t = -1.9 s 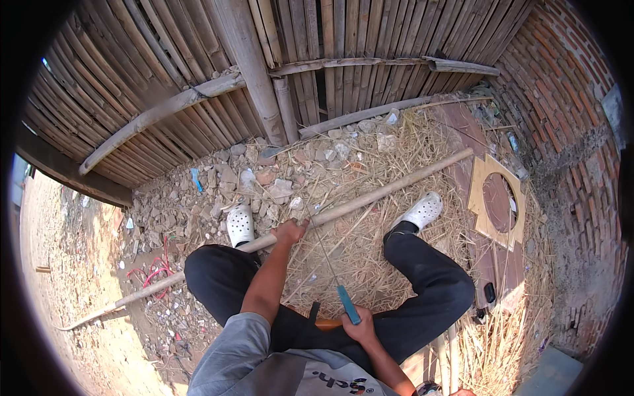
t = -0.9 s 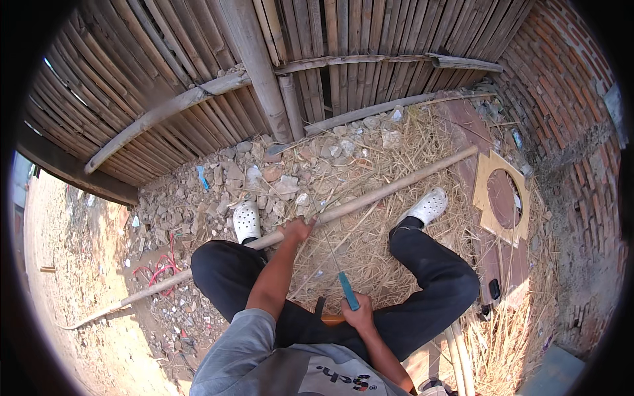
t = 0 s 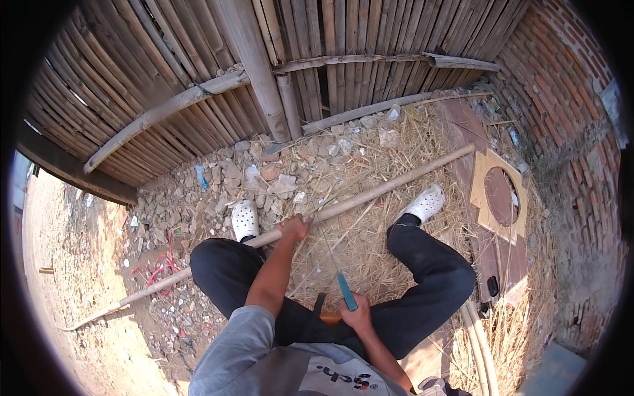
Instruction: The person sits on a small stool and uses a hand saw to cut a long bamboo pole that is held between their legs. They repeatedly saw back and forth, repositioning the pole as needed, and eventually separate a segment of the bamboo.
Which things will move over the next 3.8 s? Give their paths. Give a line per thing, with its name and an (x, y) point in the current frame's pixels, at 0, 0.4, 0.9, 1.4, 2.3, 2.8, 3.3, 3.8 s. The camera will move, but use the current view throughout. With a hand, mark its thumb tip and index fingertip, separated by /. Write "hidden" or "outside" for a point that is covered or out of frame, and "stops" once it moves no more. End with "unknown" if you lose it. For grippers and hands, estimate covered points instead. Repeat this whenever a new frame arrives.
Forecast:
long bamboo pole: (280, 233) (278, 234) (273, 240) (271, 236) (283, 228) (302, 235) (316, 234) (334, 233)
hand saw with teal handle: (335, 264) (332, 261) (330, 277) (320, 265) (336, 252) (361, 262) (462, 217) (476, 288)
left hand: (313, 217)/(299, 218) (310, 219)/(296, 220) (306, 222)/(292, 222) (303, 223)/(289, 222) (316, 212)/(301, 212) (337, 220)/(317, 217) (354, 221)/(331, 217) (363, 222)/(341, 219)
right hand: (343, 300)/(347, 305) (341, 302)/(346, 307) (338, 312)/(342, 316) (329, 302)/(333, 307) (345, 291)/(348, 292) (369, 297)/(371, 296) (470, 305)/(466, 311) (469, 300)/(467, 303)

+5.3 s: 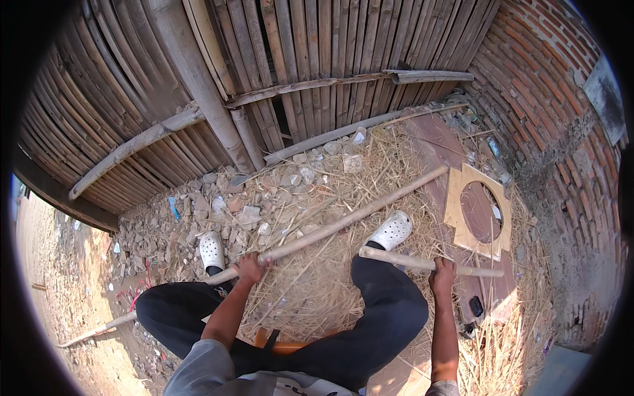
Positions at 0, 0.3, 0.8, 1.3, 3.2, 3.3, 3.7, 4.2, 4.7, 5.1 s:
long bamboo pole: (250, 265) (245, 254) (242, 219) (238, 211) (223, 235) (222, 235) (223, 235) (222, 239) (215, 258) (270, 260)
short bamboo piece: (432, 264) (389, 210) (347, 181) (345, 176) (319, 201) (318, 201) (318, 200) (331, 201) (387, 296) (416, 291)
left hand: (271, 260)/(256, 254) (277, 252)/(270, 241) (277, 211)/(275, 208) (270, 208)/(264, 197) (252, 226)/(249, 222) (252, 226)/(249, 222) (253, 227)/(248, 221) (253, 231)/(248, 226) (246, 250)/(241, 244) (299, 254)/(291, 247)
right hand: (435, 270)/(434, 261) (386, 213)/(382, 208) (346, 185)/(341, 180) (344, 178)/(339, 174) (313, 203)/(308, 193) (312, 203)/(307, 193) (310, 201)/(307, 193) (325, 202)/(320, 190) (389, 301)/(393, 291) (416, 295)/(419, 288)

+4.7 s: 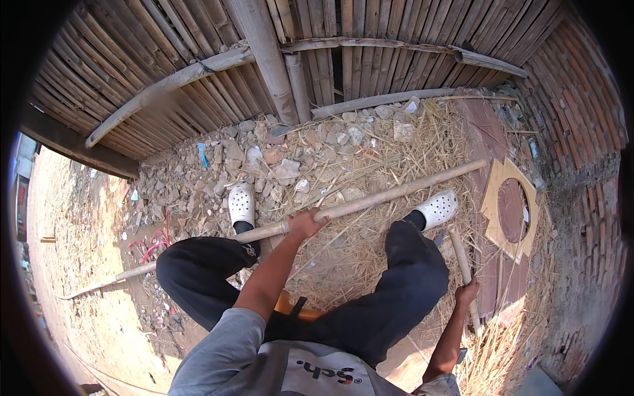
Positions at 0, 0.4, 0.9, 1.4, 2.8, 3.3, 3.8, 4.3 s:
long bamboo pole: (281, 227) (355, 233) (351, 243) (297, 251) (250, 236) (250, 235) (262, 224) (265, 212)
hand saw with teal handle: hidden (460, 254) (447, 287) hidden (308, 271) (299, 272) (309, 270) (307, 236)
short bamboo piece: (468, 282) (473, 278) (435, 242) stops
left hand: (329, 220)/(317, 210) (388, 228)/(376, 218) (390, 233)/(375, 223) (345, 243)/(332, 230) (293, 231)/(281, 226) (284, 219)/(276, 223) (293, 206)/(284, 214) (295, 197)/(289, 204)
right hand: (466, 287)/(471, 277) (478, 281)/(482, 274) (415, 321)/(424, 317) (385, 347)/(390, 343) (310, 310)/(311, 312) (300, 308)/(301, 309) (311, 307)/(314, 314) (306, 275)/(308, 280)

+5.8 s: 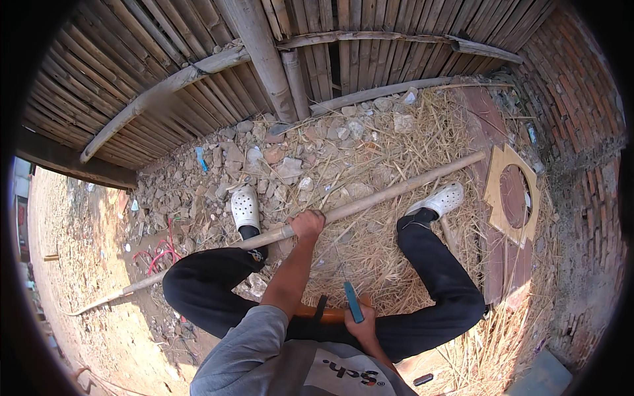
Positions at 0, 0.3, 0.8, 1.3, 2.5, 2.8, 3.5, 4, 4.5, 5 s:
long bamboo pole: (287, 232) (282, 233) (284, 241) (286, 235) (286, 229) (289, 231) (285, 232) (288, 227) (284, 219) (285, 223)
hand saw with teal handle: (343, 271) (340, 272) (343, 281) (330, 244) (332, 237) (344, 266) (345, 277) (345, 264) (331, 227) (329, 228)
right hand: (346, 308)/(350, 312) (345, 305)/(349, 311) (345, 317)/(349, 322) (335, 281)/(339, 286) (334, 273)/(338, 278) (348, 301)/(352, 306) (349, 307)/(352, 313) (348, 299)/(353, 306) (334, 263)/(337, 270) (333, 265)/(335, 269)

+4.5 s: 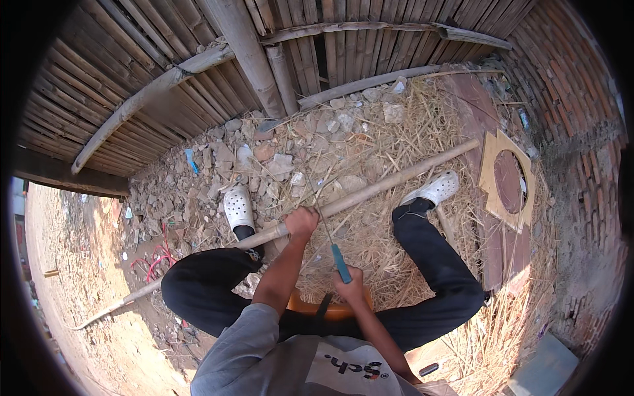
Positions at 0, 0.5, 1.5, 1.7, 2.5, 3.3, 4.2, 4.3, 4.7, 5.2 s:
long bamboo pole: (281, 229) (282, 232) (277, 244) (280, 240) (281, 249) (283, 231) (274, 243) (272, 240) (269, 242) (275, 237)
hand saw with teal handle: (330, 236) (329, 237) (341, 295) (323, 241) (330, 257) (344, 279) (338, 294) (326, 261) (326, 280) (324, 251)
left hand: (312, 209)/(306, 217) (310, 212)/(305, 219) (305, 222)/(300, 229) (309, 218)/(303, 225) (313, 230)/(307, 236) (313, 212)/(307, 218) (303, 222)/(299, 228) (302, 219)/(298, 226) (297, 218)/(293, 224) (305, 218)/(300, 225)
right hand: (336, 274)/(339, 281) (335, 276)/(338, 280) (348, 334)/(352, 340) (329, 282)/(333, 288) (337, 296)/(342, 303) (351, 312)/(355, 318) (346, 331)/(351, 336) (334, 303)/(337, 307) (332, 320)/(337, 325) (331, 290)/(336, 297)

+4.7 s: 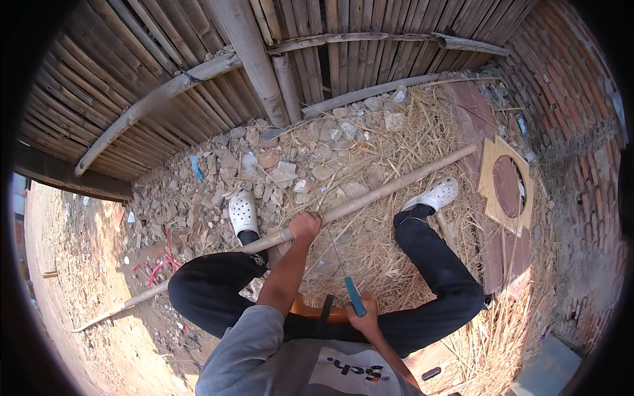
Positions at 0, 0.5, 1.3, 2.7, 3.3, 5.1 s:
long bamboo pole: (285, 235) (291, 230) (286, 250) (286, 241) (289, 239) (287, 236)
hand saw with teal handle: (343, 267) (341, 241) (339, 273) (327, 246) (343, 260) (329, 238)
left hand: (313, 212)/(308, 218) (320, 213)/(314, 219) (314, 230)/(309, 235) (314, 224)/(309, 231) (318, 215)/(313, 223) (314, 215)/(309, 222)
right hand: (348, 305)/(353, 310) (346, 278)/(351, 285) (346, 309)/(350, 314) (334, 287)/(338, 294) (348, 297)/(353, 302) (335, 277)/(341, 284)

